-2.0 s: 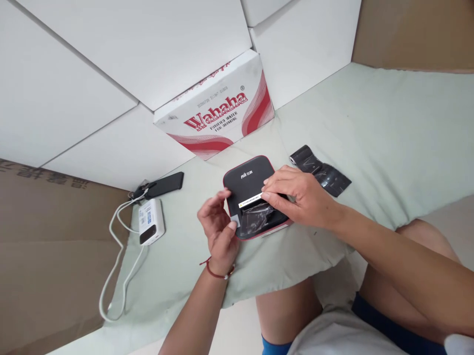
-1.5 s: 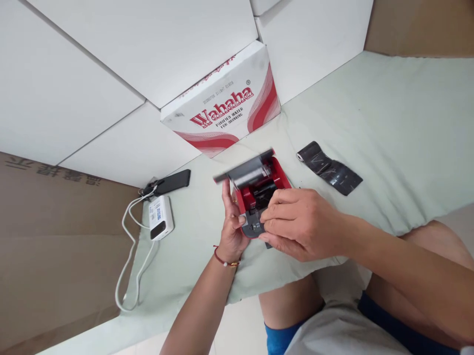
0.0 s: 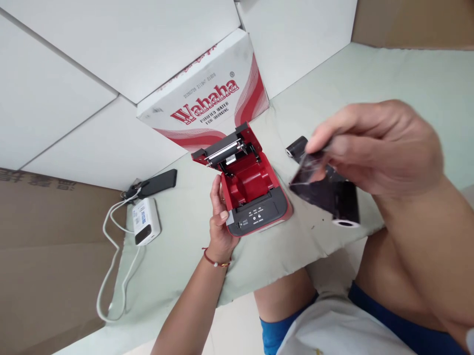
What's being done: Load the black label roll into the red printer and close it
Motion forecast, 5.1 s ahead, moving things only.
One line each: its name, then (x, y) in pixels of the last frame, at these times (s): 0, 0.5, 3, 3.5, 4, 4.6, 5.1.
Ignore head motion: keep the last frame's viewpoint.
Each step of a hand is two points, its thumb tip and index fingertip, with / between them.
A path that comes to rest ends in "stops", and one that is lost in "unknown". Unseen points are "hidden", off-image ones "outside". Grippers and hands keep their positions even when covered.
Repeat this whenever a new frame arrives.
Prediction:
black label roll: (333, 195) (316, 185) (309, 225) stops
left hand: (227, 210)/(218, 176) (228, 209)/(219, 176) (227, 216)/(218, 178) (213, 219)/(208, 186) (221, 219)/(225, 205) (234, 213)/(212, 175) (234, 212)/(221, 175)
right hand: (325, 145)/(315, 140) (329, 184)/(323, 192) (249, 140)/(249, 118) (235, 174)/(243, 182) (261, 189)/(267, 193) (271, 238)/(252, 242) (259, 212)/(249, 214)

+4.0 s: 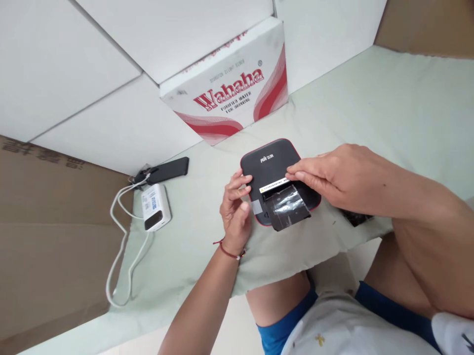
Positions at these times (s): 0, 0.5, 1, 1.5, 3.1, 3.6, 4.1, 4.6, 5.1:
red and black label printer: (277, 181) (274, 181) (270, 176) (274, 180) hidden (268, 187) (273, 186) (268, 188) (269, 184)
black label roll: (287, 207) (287, 207) (287, 207) (287, 186) (284, 182) (265, 216) stops
left hand: (246, 206)/(250, 193) (258, 202)/(233, 164) (259, 200)/(244, 164) (263, 199)/(248, 163) unknown
right hand: (293, 178)/(292, 185) (304, 226)/(282, 230) (293, 200)/(278, 203) (286, 175)/(281, 174) (285, 174)/(280, 173) (254, 139)/(247, 123) (275, 166)/(263, 155) (291, 183)/(279, 185) (304, 198)/(283, 194)

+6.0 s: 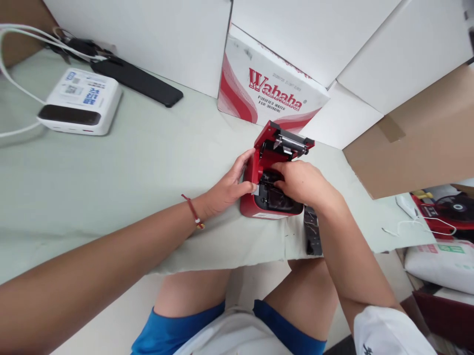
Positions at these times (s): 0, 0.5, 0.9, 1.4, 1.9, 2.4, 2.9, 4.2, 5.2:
black label roll: (313, 229) (313, 229) (318, 216) (339, 214) (279, 186) (269, 195) (272, 190) (272, 190) (280, 187)
black label roll: (276, 187) (332, 199) (300, 239) stops
left hand: (258, 187)/(258, 149) (258, 185)/(259, 149) (257, 185)/(260, 150) (255, 185)/(257, 151) (256, 186)/(258, 152) (252, 184)/(254, 153) (246, 145)/(249, 135) (253, 191)/(255, 167) (255, 190)/(251, 154)
right hand: (281, 181)/(272, 175) (333, 202)/(329, 191) (315, 207)/(311, 198) (344, 214)/(338, 201) (281, 182)/(269, 174) (268, 185)/(263, 188) (306, 176)/(295, 175) (299, 199)/(288, 194) (279, 183)/(272, 179)

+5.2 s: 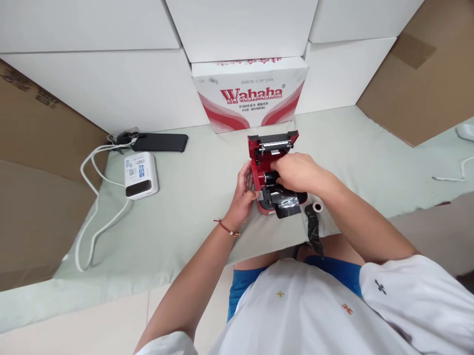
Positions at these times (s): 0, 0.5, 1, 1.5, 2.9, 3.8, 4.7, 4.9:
black label roll: (278, 185) (336, 204) (333, 191) stops
black label roll: (315, 221) (315, 221) (319, 219) (286, 181) (281, 199) (281, 199) (278, 186) (318, 165)
left hand: (261, 193)/(251, 161) (260, 192)/(251, 161) (260, 191)/(251, 161) (260, 190)/(252, 161) (280, 214)/(287, 203) (263, 192)/(239, 154) (263, 190)/(252, 159) (263, 191)/(252, 159)
right hand: (282, 177)/(277, 174) (340, 192)/(332, 188) (318, 215)/(317, 213) (286, 178)/(277, 168) (283, 181)/(277, 179) (285, 213)/(280, 210) (283, 177)/(278, 177) (326, 169)/(315, 158)

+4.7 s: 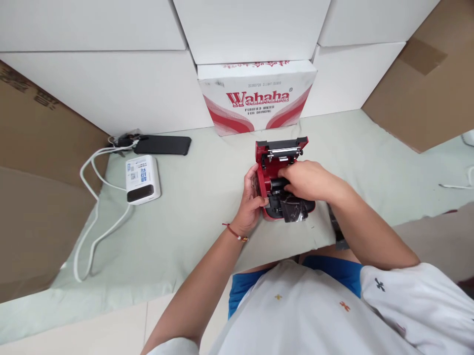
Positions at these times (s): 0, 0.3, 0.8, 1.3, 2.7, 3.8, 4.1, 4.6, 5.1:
black label roll: (337, 230) (337, 230) (339, 212) (336, 209) (292, 203) (292, 203) (284, 191) (297, 177) (343, 210)
black label roll: (284, 192) (330, 174) (317, 221) stops
left hand: (270, 198)/(258, 165) (270, 198)/(258, 165) (269, 198)/(257, 165) (269, 199)/(257, 165) (265, 200)/(249, 163) (270, 199)/(248, 161) (270, 199)/(258, 163) stops
right hand: (289, 184)/(284, 183) (337, 178)/(324, 165) (342, 199)/(334, 190) (339, 213)/(330, 198) (299, 168)/(288, 166) (300, 226)/(293, 226) (288, 183)/(285, 185) (303, 180)/(295, 171) (336, 195)/(328, 187)

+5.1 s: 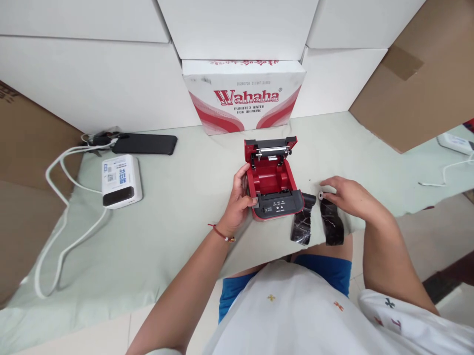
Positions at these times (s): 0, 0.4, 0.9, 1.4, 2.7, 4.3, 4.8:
black label roll: (330, 209) (323, 223) stops
black label roll: (304, 214) (315, 216) (276, 190) (276, 190) (274, 194) (274, 194) (280, 190)
left hand: (258, 201)/(249, 165) (258, 199)/(248, 165) (257, 200)/(239, 162) (257, 200)/(245, 161) (258, 200)/(248, 161) (260, 200)/(243, 158) (260, 199)/(248, 162)
right hand: (324, 194)/(317, 187) (321, 209)/(309, 206) (281, 184)/(272, 180) (277, 182)/(269, 179) (281, 157)/(276, 154) (293, 221)/(280, 222) (279, 180)/(274, 177)

